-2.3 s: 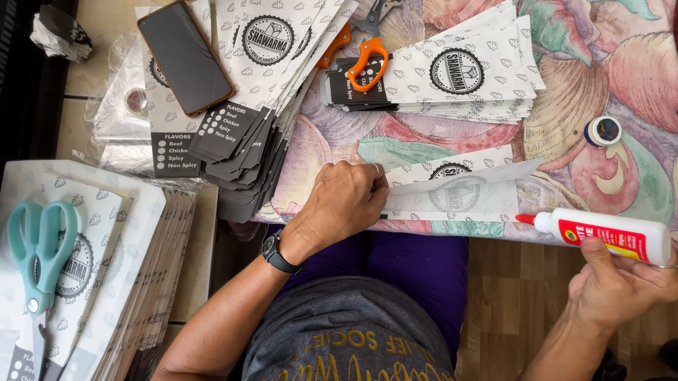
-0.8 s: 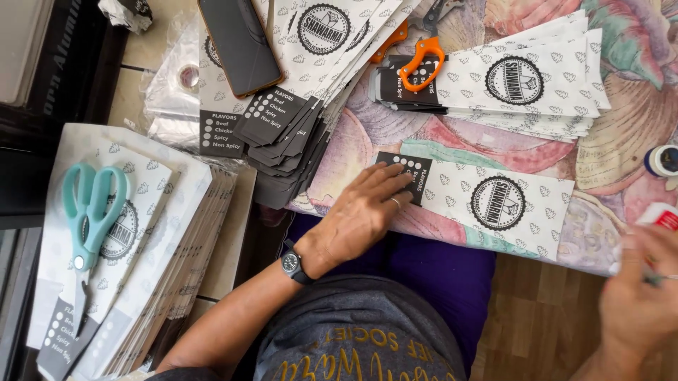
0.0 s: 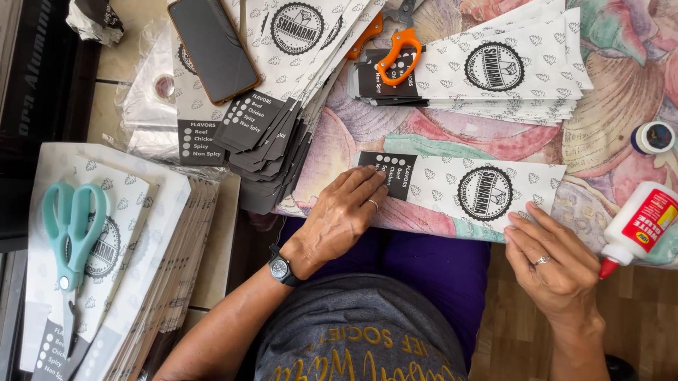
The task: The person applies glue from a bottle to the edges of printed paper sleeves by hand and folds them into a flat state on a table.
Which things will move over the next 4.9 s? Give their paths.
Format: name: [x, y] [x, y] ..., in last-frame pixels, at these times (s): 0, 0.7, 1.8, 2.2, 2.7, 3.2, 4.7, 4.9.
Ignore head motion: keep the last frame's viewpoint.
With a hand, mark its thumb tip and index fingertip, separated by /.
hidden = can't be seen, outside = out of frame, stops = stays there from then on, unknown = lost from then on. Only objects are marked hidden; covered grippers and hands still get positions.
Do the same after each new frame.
white glue bottle: [639, 224] [639, 224] [639, 224] [639, 224] [639, 224] [639, 224] [642, 250] [579, 232]
printed shawarma paper sleeve: [466, 190] [464, 187] [458, 189] [462, 186] [431, 166] [296, 66] [288, 67] [288, 67]
printed shawarma paper sleeve: [475, 69] [475, 69] [475, 69] [475, 69] [475, 69] [475, 71] [479, 183] [479, 181]
left hand: [373, 195]/[385, 186] [397, 211]/[406, 190] [361, 180]/[355, 142] [438, 217]/[438, 163] [389, 174]/[371, 149] [314, 101]/[276, 115] [411, 186]/[405, 183] [410, 175]/[402, 175]
right hand: [513, 226]/[507, 230] [464, 214]/[472, 187] [464, 221]/[495, 158] [520, 203]/[558, 157] [532, 109]/[530, 73] [503, 100]/[486, 94] [630, 254]/outside [573, 239]/[618, 238]

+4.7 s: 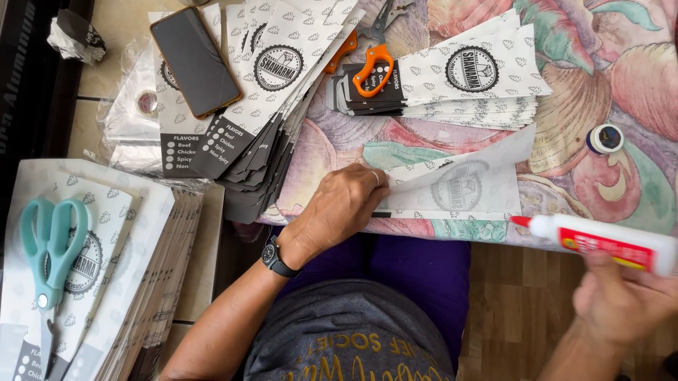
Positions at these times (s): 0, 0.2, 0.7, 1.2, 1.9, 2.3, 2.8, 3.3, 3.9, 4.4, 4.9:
white glue bottle: [602, 242] [545, 229] [567, 229] [405, 216] [576, 195] [572, 204] stops
printed shawarma paper sleeve: [450, 185] [450, 184] [447, 181] [440, 176] [432, 189] [433, 189] [432, 188] [434, 188] [433, 189] [430, 190] [426, 191]
left hand: [388, 190]/[382, 188] [386, 180]/[378, 181] [385, 177]/[374, 176] [381, 168]/[374, 173] [357, 216]/[364, 204] [344, 208]/[356, 195] [348, 208]/[356, 197] [352, 209]/[357, 200] [353, 220]/[372, 204] [380, 210]/[382, 197] [363, 193]/[357, 172]
right hand: [592, 247]/[637, 242] [541, 235]/[581, 232] [559, 231]/[600, 234] [401, 227]/[428, 213] [568, 202]/[570, 219] [481, 224]/[478, 220] [486, 222]/[481, 220] [489, 218]/[485, 221] [407, 207]/[407, 195] [416, 212]/[423, 162] [415, 213]/[421, 160]

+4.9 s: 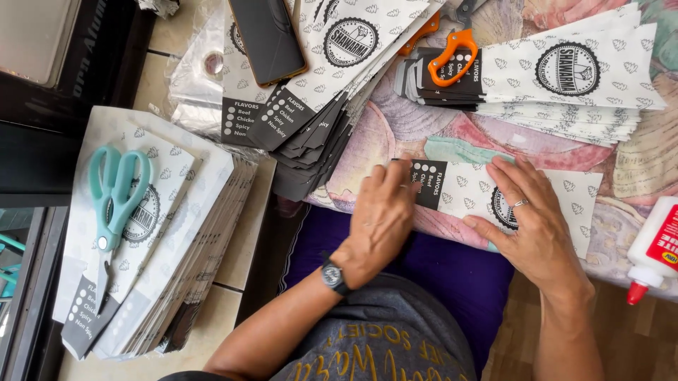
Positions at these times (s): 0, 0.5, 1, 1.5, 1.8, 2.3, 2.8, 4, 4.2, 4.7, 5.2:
white glue bottle: [657, 246] [657, 246] [657, 246] [657, 246] [657, 246] [657, 246] [667, 243] outside [651, 263] [467, 221] outside
printed shawarma paper sleeve: [492, 199] [501, 197] [503, 196] [489, 218] [359, 63] [345, 59] [347, 53] stops
printed shawarma paper sleeve: [546, 71] [546, 71] [546, 71] [546, 71] [541, 75] [541, 154] [517, 201] [531, 199] [530, 196] [529, 196] [507, 197]
printed shawarma paper sleeve: hidden hidden hidden hidden hidden [552, 128] [531, 155] stops
left hand: [416, 188]/[413, 165] [393, 197]/[391, 164] [466, 249]/[486, 186] [407, 193]/[414, 197] [327, 73]/[311, 68] [364, 105]/[333, 84] [439, 181]/[447, 158] [456, 182]/[448, 181] [456, 177]/[446, 179] [451, 164]/[441, 168] [435, 203]/[448, 193]
right hand: [471, 219]/[490, 164] [513, 235]/[571, 163] [541, 225]/[588, 173] [603, 134]/[605, 103] [551, 109]/[537, 95] [546, 180]/[536, 173] [671, 250]/outside outside [642, 265]/outside [457, 230]/[491, 218] outside

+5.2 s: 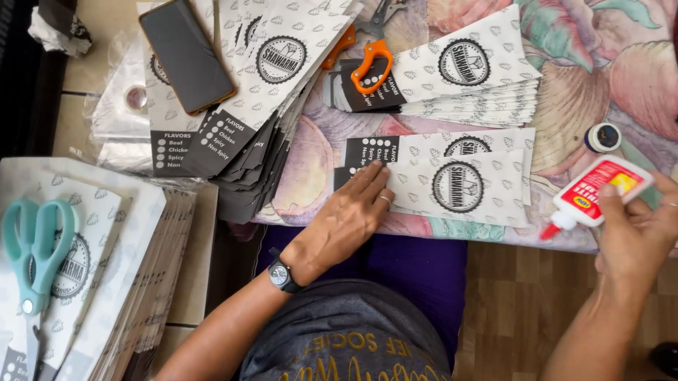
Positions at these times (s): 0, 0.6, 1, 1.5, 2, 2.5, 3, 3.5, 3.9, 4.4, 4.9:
white glue bottle: [600, 194] [586, 202] stops
printed shawarma paper sleeve: [439, 187] [435, 188] [434, 188] [435, 188] [436, 186] [438, 190] [432, 191] [428, 189] [438, 193] [437, 195] [413, 227]
left hand: [378, 203]/[388, 192] [348, 203]/[357, 194] [347, 205]/[356, 195] [353, 214]/[372, 200] [356, 212]/[372, 202] [362, 221]/[372, 201] [387, 191]/[376, 169] [351, 201]/[329, 158] [352, 201]/[329, 158] [352, 204]/[329, 161] [385, 224]/[394, 214]
right hand: [609, 188]/[647, 176] [478, 225]/[475, 221] [481, 222]/[476, 223] [477, 212]/[479, 221] [439, 212]/[439, 211] [438, 218]/[447, 160] [438, 217]/[442, 161] [428, 216]/[441, 155] [479, 208]/[503, 156] [458, 263]/[493, 207] [540, 207]/[525, 177]

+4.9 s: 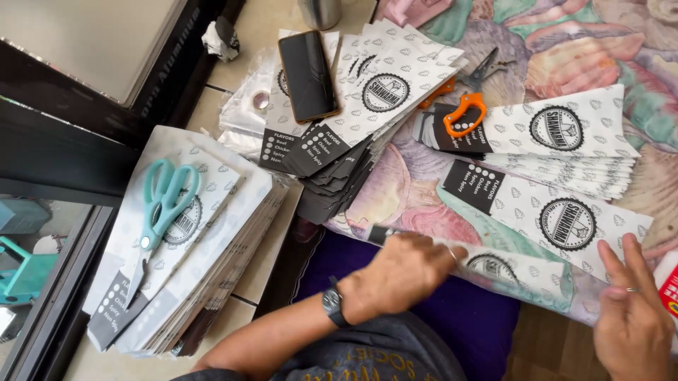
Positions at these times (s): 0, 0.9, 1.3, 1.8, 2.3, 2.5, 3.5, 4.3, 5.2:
white glue bottle: [667, 284] [667, 284] [669, 282] outside [622, 306] [609, 299] [459, 242] [655, 278] [637, 270]
printed shawarma paper sleeve: [477, 265] [364, 103] stops
printed shawarma paper sleeve: [547, 214] [505, 224] [491, 226] [511, 226] [529, 229] [529, 226] [499, 216] [491, 223] [486, 230]
left hand: [449, 255]/[460, 247] [382, 154]/[344, 118] [433, 239]/[435, 221] [442, 241]/[450, 229] [449, 217]/[443, 215] [449, 207]/[442, 206] [444, 199]/[437, 198] [422, 234]/[440, 223] [393, 233]/[403, 225]
right hand: [617, 280]/[603, 248] [497, 284]/[511, 247] [643, 285]/outside outside [601, 311]/[639, 323] [593, 298]/[631, 307] [447, 251]/[476, 248] [645, 282]/[647, 281] [530, 281]/[527, 275]

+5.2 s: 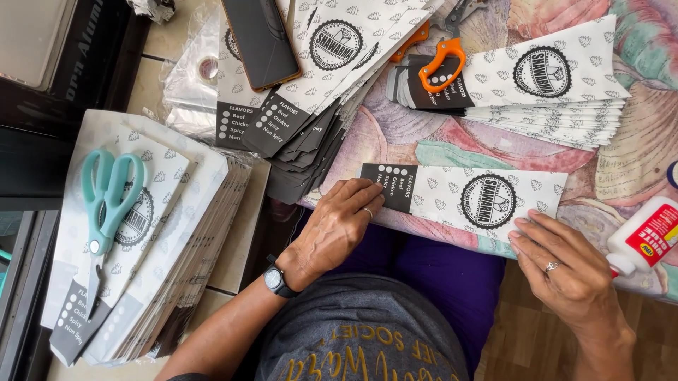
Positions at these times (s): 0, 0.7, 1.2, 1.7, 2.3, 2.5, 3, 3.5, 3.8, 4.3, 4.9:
printed shawarma paper sleeve: [469, 198] [472, 197] [470, 198] [472, 196] [468, 197] [464, 196] [467, 196] [467, 196] [469, 212] [348, 74] [333, 63]
printed shawarma paper sleeve: [521, 75] [521, 75] [521, 75] [521, 75] [521, 75] [521, 75] [521, 75] [521, 75] [521, 75] [538, 126] [487, 201]
left hand: [371, 206]/[382, 196] [380, 209]/[393, 202] [384, 207]/[397, 203] [375, 210]/[392, 201] [414, 194]/[417, 187] [378, 189]/[365, 156] [375, 196]/[365, 159] [372, 197]/[361, 156] [431, 238]/[450, 211] [324, 101]/[313, 93] [353, 110]/[312, 76]
right hand: [517, 241]/[514, 236] [523, 239]/[518, 235] [447, 211]/[443, 204] [447, 219]/[448, 177] [446, 221]/[447, 172] [452, 223]/[463, 167] [535, 200]/[568, 168] [538, 269]/[564, 237] [573, 160]/[580, 128] [537, 154]/[528, 147] [479, 251]/[486, 216]

